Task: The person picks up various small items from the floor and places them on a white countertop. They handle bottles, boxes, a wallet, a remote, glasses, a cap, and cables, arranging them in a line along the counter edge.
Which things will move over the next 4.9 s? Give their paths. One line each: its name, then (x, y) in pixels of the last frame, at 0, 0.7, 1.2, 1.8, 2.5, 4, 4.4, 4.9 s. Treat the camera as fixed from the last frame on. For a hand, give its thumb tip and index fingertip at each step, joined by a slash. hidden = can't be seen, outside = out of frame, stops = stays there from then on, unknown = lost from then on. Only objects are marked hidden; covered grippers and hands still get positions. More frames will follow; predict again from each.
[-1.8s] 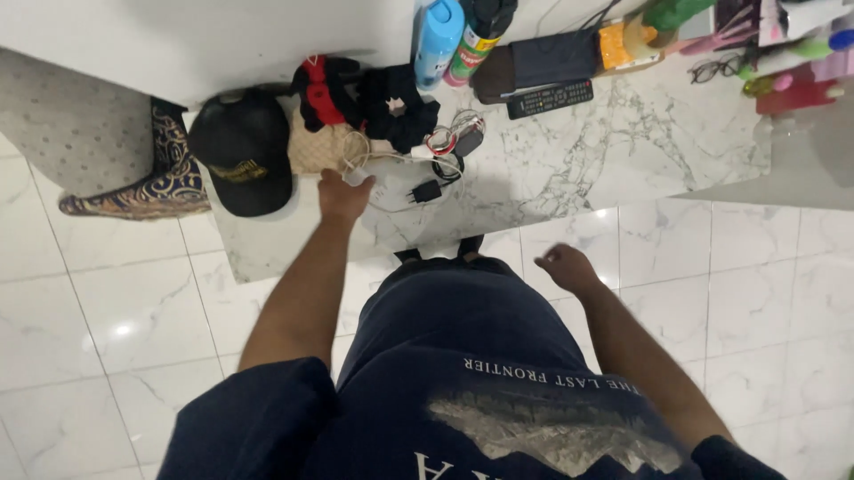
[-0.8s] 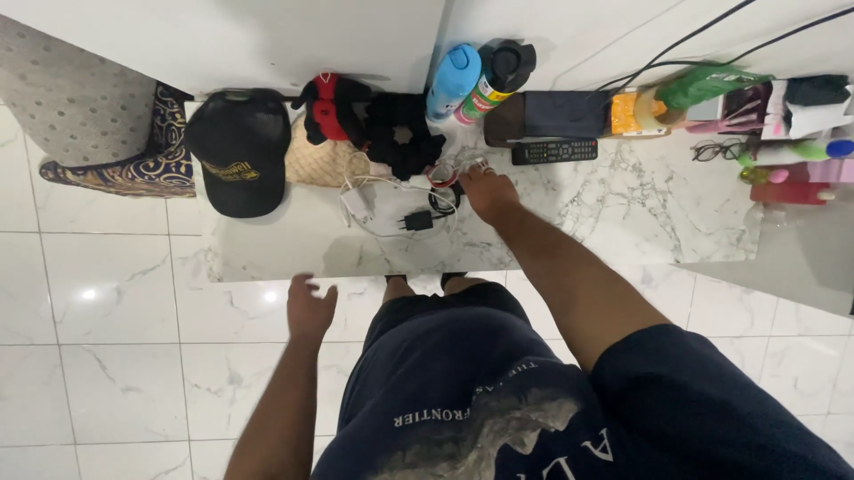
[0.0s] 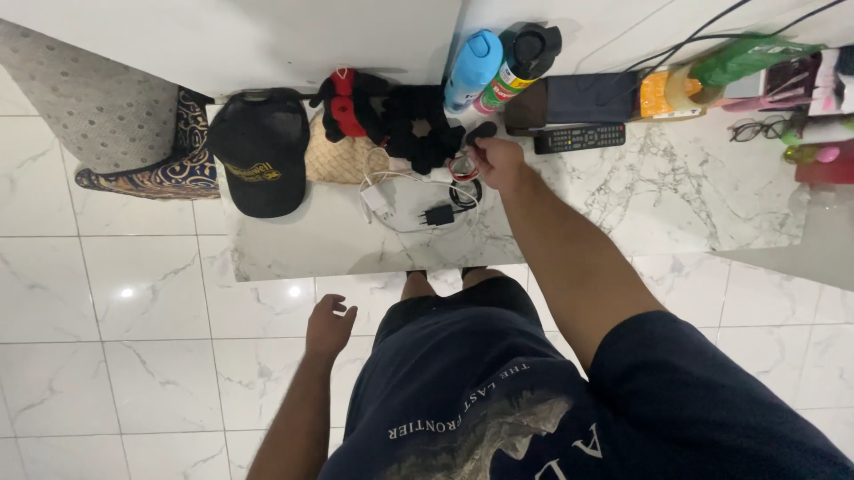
white charger with white cable: (380, 199) (380, 199) (379, 192) (460, 278) (722, 350) (666, 389) (665, 460) (777, 458)
left hand: (353, 308)/(342, 300) (354, 310)/(344, 300) (396, 205)/(361, 196) (485, 305)/(442, 267) (684, 355)/(662, 368) (645, 434)/(627, 417) (627, 444)/(609, 422) outside
right hand: (479, 138)/(479, 142) (478, 144)/(482, 141) (484, 253)/(484, 243) (479, 289)/(469, 259) (709, 405)/(691, 375) (676, 454)/(674, 438) outside outside/(759, 478)

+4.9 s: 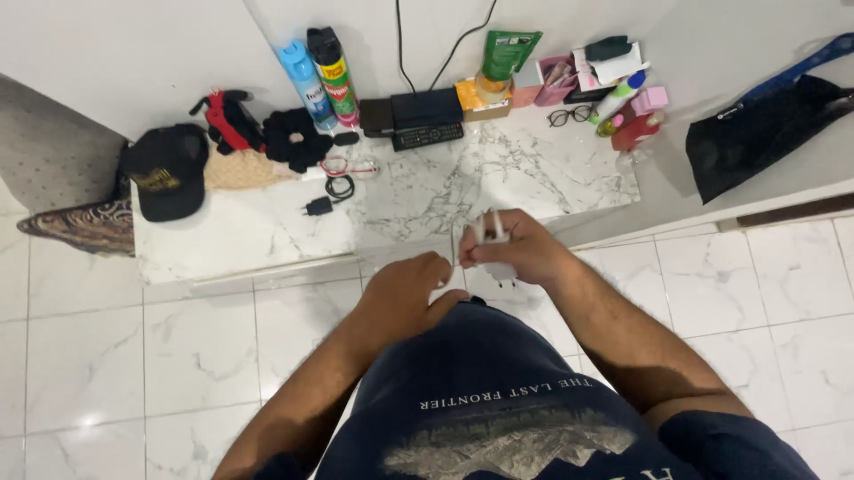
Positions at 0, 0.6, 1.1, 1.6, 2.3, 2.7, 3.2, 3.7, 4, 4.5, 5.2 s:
white charger with white cable: (495, 249) (516, 268) (500, 282) (501, 270) (507, 257) (468, 266) (488, 263) (478, 273) (472, 268) (495, 251) (478, 264)
left hand: (461, 292)/(442, 277) (508, 294)/(490, 231) (490, 299)/(486, 269) (487, 244)/(491, 246) (443, 270)/(443, 263) (448, 233)/(447, 229) (447, 233)/(446, 233) (462, 249)/(458, 248) (457, 242)/(469, 240) (458, 272)/(442, 244) (467, 265)/(461, 253)
right hand: (471, 256)/(464, 251) (528, 305)/(521, 302) (504, 318)/(504, 315) (496, 272)/(483, 267) (501, 237)/(490, 242) (479, 251)/(474, 259) (497, 255)/(494, 259) (484, 260)/(484, 263) (483, 250)/(478, 251) (487, 243)/(481, 234) (480, 257)/(471, 252)

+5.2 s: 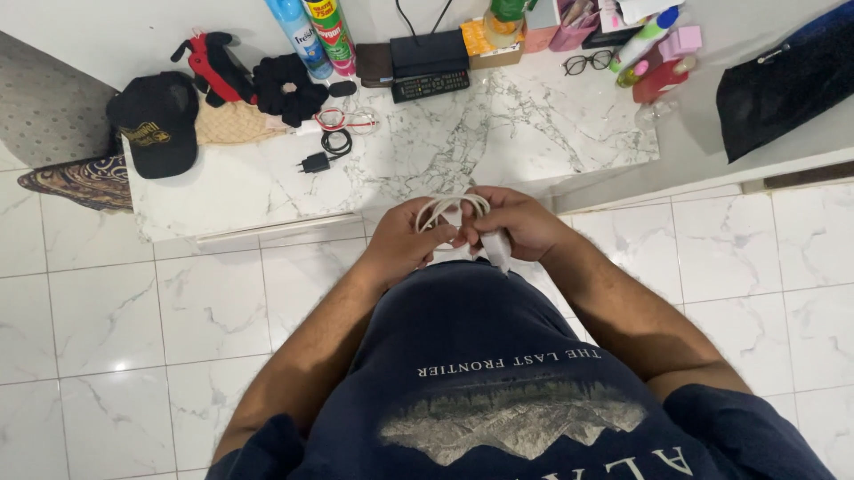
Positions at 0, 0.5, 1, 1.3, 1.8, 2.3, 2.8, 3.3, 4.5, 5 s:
left hand: (456, 227)/(452, 214) (463, 213)/(441, 245) (435, 213)/(443, 218) (437, 219)/(438, 217) (435, 214)/(439, 214) (441, 207)/(446, 200) (446, 210)/(454, 195) (449, 206)/(456, 195) (467, 215)/(452, 209) (456, 263)/(443, 263)
right hand: (472, 219)/(463, 214) (478, 212)/(446, 225) (477, 184)/(488, 207) (475, 185)/(471, 211) (478, 193)/(486, 216) (476, 181)/(482, 212) (473, 191)/(480, 218) (471, 183)/(477, 196) (612, 91)/(619, 94) (589, 95)/(603, 68)

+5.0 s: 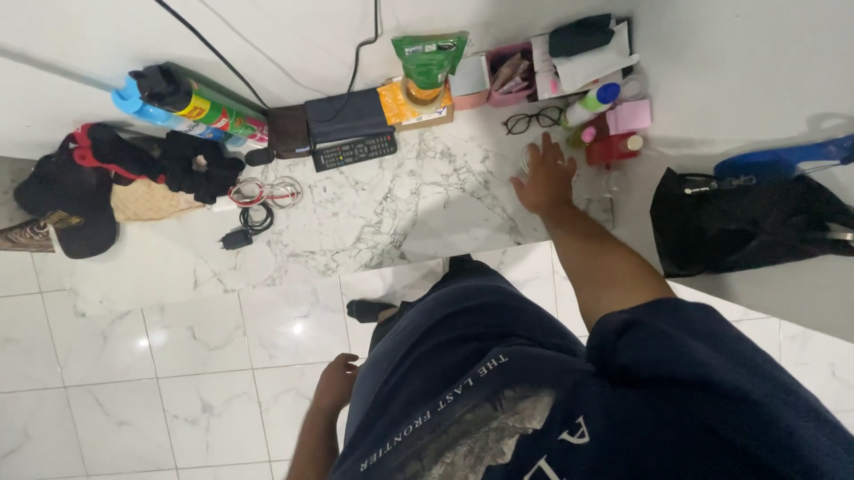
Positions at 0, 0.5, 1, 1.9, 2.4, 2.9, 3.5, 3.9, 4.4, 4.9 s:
black charger with coiled cable: (248, 225) (248, 225) (248, 225) (248, 225) (248, 225) (248, 225) (278, 228) (357, 222) (446, 185) (469, 165)
white charger with red cable: (258, 193) (258, 193) (258, 193) (258, 193) (249, 193) (260, 197) (401, 199) (487, 171) (497, 178) (497, 178)
left hand: (365, 367)/(357, 360) (362, 344)/(349, 341) (348, 326)/(338, 319) (227, 370)/(225, 367) (220, 390)/(221, 390) (203, 350)/(205, 344) (263, 240)/(240, 226) (349, 231)/(329, 214) (448, 196)/(434, 164) (464, 173)/(464, 147)
right hand: (515, 179)/(531, 148) (520, 218)/(531, 181) (516, 219)/(528, 178) (297, 247)/(287, 208) (245, 219)/(222, 196) (262, 219)/(257, 201) (392, 228)/(412, 209) (473, 197)/(495, 192) (520, 201)/(554, 189) (527, 179)/(550, 160)

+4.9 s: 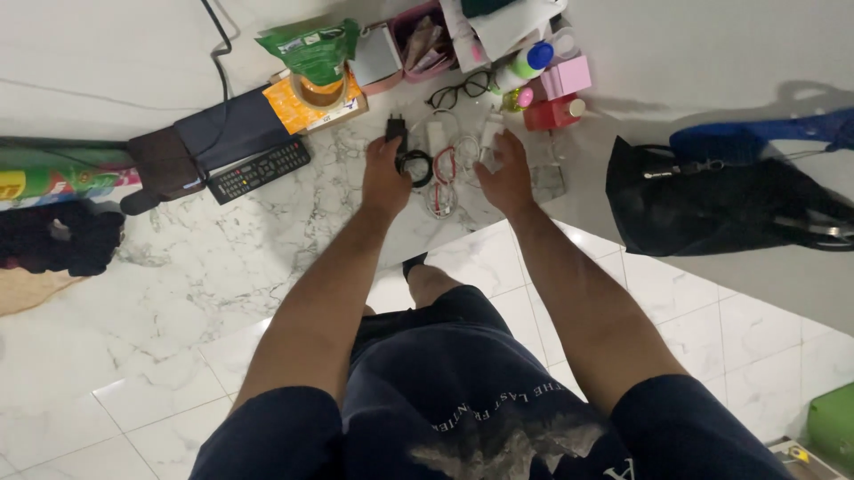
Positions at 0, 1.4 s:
left hand: (403, 168)/(396, 136) (355, 451)/(345, 448)
right hand: (476, 161)/(497, 133) (424, 254)/(412, 238)

